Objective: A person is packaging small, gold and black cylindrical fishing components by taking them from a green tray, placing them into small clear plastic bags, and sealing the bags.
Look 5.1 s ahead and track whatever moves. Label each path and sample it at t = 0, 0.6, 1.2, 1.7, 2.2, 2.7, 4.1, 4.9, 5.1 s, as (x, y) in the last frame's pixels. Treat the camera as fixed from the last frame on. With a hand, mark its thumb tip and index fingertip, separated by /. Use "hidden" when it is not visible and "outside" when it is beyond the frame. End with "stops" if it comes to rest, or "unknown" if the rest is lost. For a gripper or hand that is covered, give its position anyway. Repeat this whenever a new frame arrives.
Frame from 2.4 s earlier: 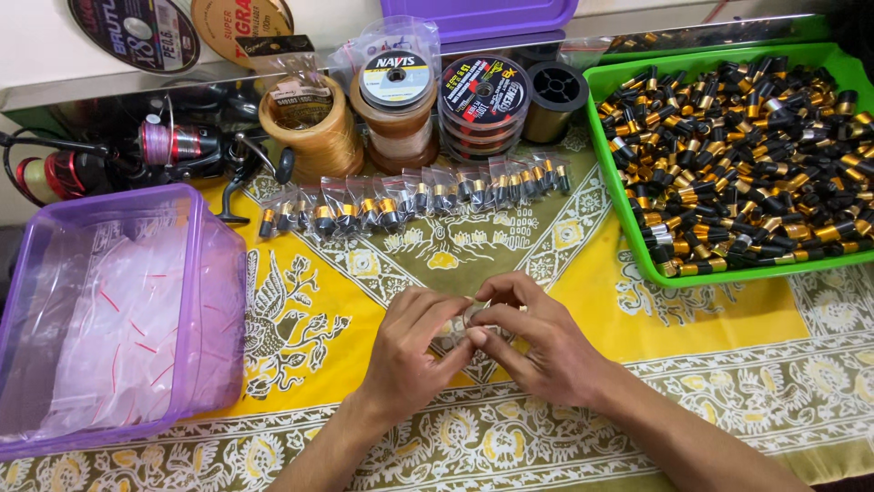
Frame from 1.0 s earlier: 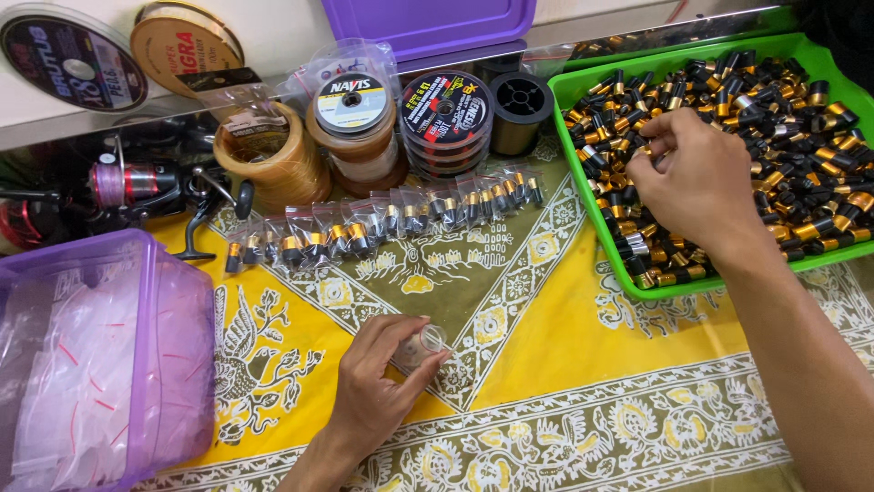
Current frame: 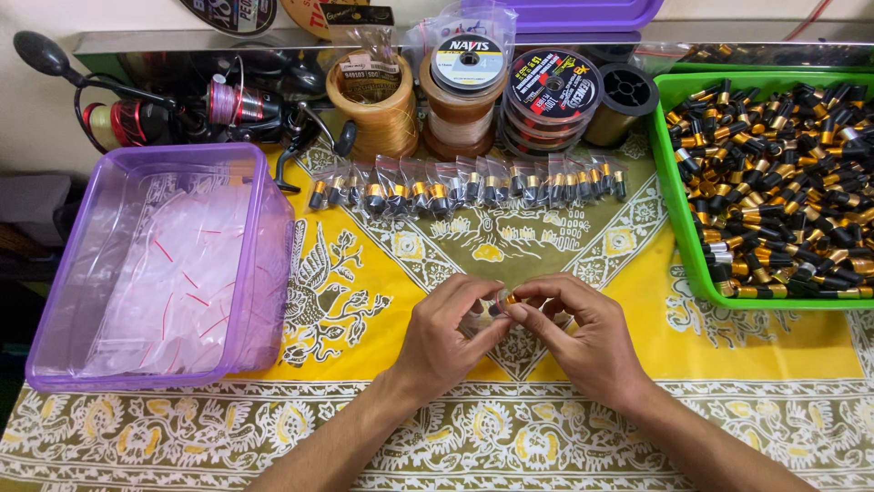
small clear zip bag: (485, 317) (503, 307) (513, 311) (511, 318) (510, 328) (513, 323) (524, 275) (605, 186) (623, 167)
gold and black cylindrical component: (507, 301) (511, 307) (515, 313) (516, 322) (514, 324) (512, 327) (531, 275) (583, 223) (595, 211)
left hand: (511, 317)/(499, 286) (512, 313)/(505, 296) (504, 303)/(506, 300) (510, 311)/(516, 306) (514, 315)/(515, 317) (506, 308)/(505, 314) (486, 289)/(493, 289) (488, 304)/(492, 300) (488, 304)/(492, 302)
right hand: (514, 311)/(513, 298) (527, 308)/(520, 304) (533, 308)/(537, 286) (524, 311)/(525, 310) (523, 317)/(523, 315) (529, 316)/(533, 320) (542, 290)/(531, 287) (629, 185)/(633, 202) (612, 198)/(632, 204)

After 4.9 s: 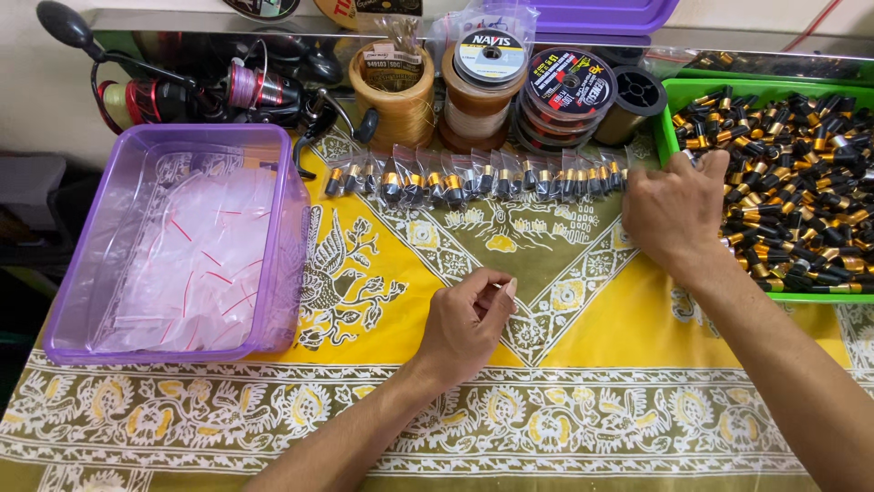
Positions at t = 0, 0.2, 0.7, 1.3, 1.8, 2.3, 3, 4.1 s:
small clear zip bag: (615, 183) (632, 165) (633, 175) stops
gold and black cylindrical component: (596, 217) (608, 206) (634, 181) stops
small clear zip bag: hidden hidden hidden hidden hidden hidden (171, 245) (510, 251)
left hand: (513, 288)/(514, 286) (513, 288)/(514, 288) (488, 271)/(492, 271) (432, 296)/(432, 297) (157, 328)/(183, 265) (160, 319)/(164, 298) (187, 270)/(177, 220) (504, 263)/(511, 203)
right hand: (643, 181)/(645, 197) (626, 193)/(645, 199) (505, 301)/(510, 290) (480, 310)/(503, 313) (477, 316)/(498, 313) (480, 311)/(499, 311) (477, 313)/(498, 312) (520, 283)/(546, 244)

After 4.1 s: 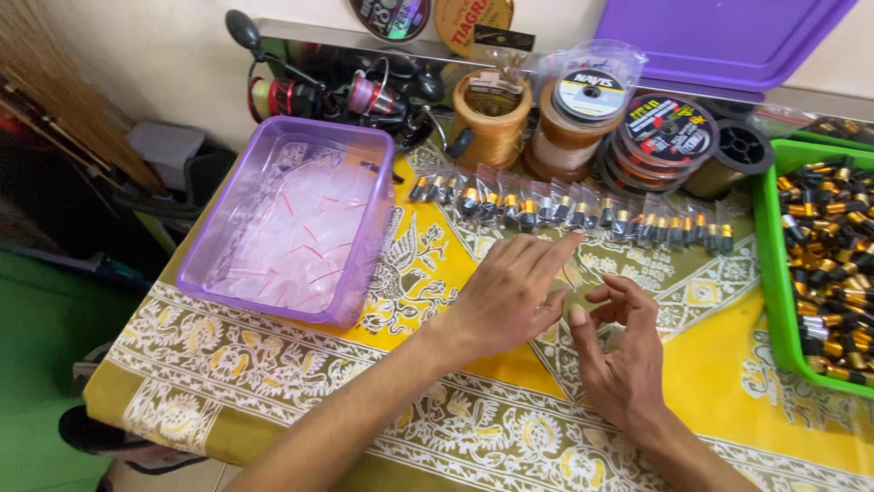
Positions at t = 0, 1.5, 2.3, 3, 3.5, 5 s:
small clear zip bag: (571, 280) (567, 293) (567, 299) (564, 301) (567, 300) (581, 310)
gold and black cylindrical component: hidden hidden hidden (623, 276) (582, 292) (583, 309)
left hand: (563, 292)/(580, 234) (579, 305)/(580, 269) (580, 303)/(583, 272) (588, 311)/(585, 271) (586, 310)/(586, 270) (579, 290)/(577, 294)
right hand: (575, 314)/(608, 281) (817, 257)/(810, 253) (844, 286)/(859, 304) (624, 282)/(622, 265) (592, 299)/(599, 281) (605, 303)/(612, 281)

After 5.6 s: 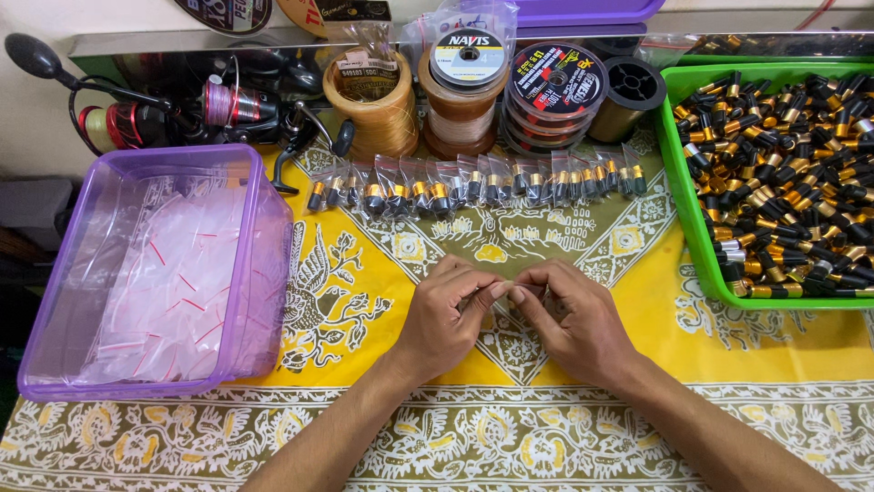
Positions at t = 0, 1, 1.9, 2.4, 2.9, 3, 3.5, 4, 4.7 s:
small clear zip bag: (507, 303) (504, 292) (490, 250) (633, 187) (643, 174) (645, 180) (649, 174) stops
gold and black cylindrical component: hidden (502, 296) (491, 257) (634, 201) (645, 191) (647, 189) (650, 180) stops
left hand: (501, 280)/(508, 289) (489, 272)/(491, 283) (482, 242)/(481, 236) (653, 168)/(645, 173) (653, 159)/(646, 149) (655, 159)/(647, 149) (601, 256)/(582, 255) (252, 228)/(249, 226) (146, 254)/(160, 239)
right hand: (515, 289)/(516, 284) (526, 288)/(536, 265) (469, 374)/(495, 369) (473, 374)/(502, 372) (481, 373)/(502, 373) (480, 373)/(501, 373) (469, 375)/(475, 363) (448, 386)/(466, 372) (450, 374)/(470, 366)

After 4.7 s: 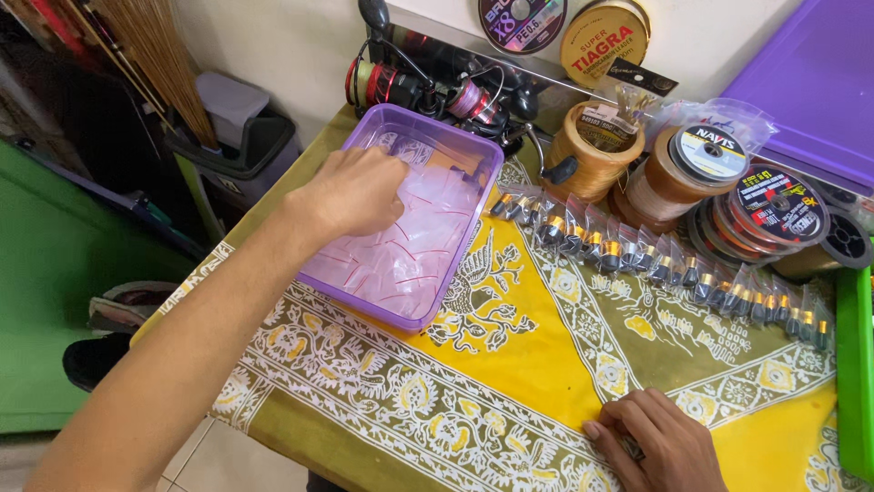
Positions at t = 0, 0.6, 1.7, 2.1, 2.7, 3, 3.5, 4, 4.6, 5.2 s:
small clear zip bag: hidden (507, 158) (681, 373) (686, 379) (689, 373) (679, 399) (676, 401) (679, 398) (674, 393) (664, 382)
left hand: (384, 196)/(390, 187) (486, 161)/(493, 157) (697, 384)/(689, 364) (685, 376)/(678, 380) (692, 381)/(678, 354) (699, 424)/(707, 364) (694, 424)/(697, 382) (702, 418)/(692, 382) (693, 419)/(688, 370) (681, 405)/(672, 361)
right hand: (589, 424)/(607, 426) (591, 430)/(608, 428) (706, 385)/(695, 370) (705, 385)/(693, 394) (706, 392)/(702, 388) (709, 409)/(693, 386) (708, 420)/(697, 395) (712, 417)/(700, 395) outside outside

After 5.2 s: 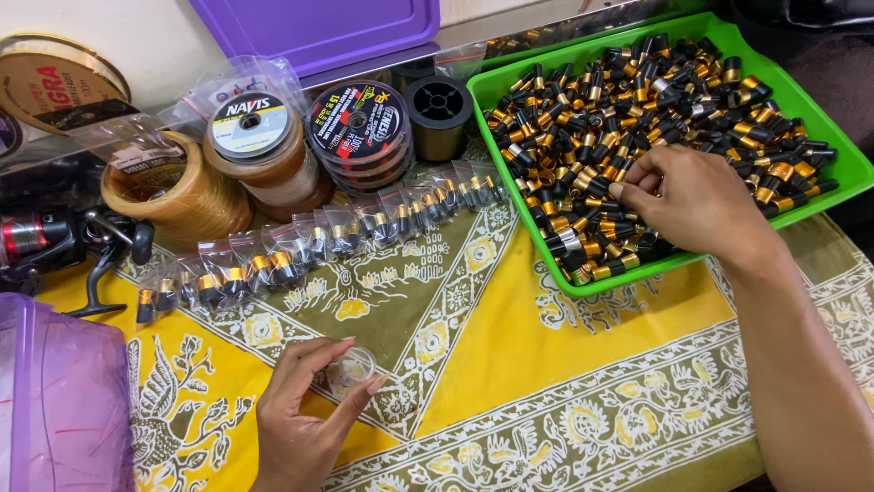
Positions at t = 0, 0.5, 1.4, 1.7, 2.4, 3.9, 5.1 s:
small clear zip bag: (350, 372) (346, 375) (331, 388) (336, 392) (357, 378) (354, 389) (352, 386)
gold and black cylindrical component: hidden (549, 181) (331, 385) (337, 390) (358, 378) (356, 390) hidden
left hand: (373, 379)/(351, 341) (372, 384)/(350, 342) (360, 389)/(338, 353) (378, 409)/(344, 356) (342, 379)/(353, 367) (338, 384)/(349, 387) (342, 389)/(346, 386)
right hand: (616, 191)/(628, 193) (546, 198)/(552, 185) (350, 394)/(348, 376) (360, 379)/(360, 373) (373, 371)/(370, 349) (365, 381)/(375, 381) (366, 378)/(378, 382)

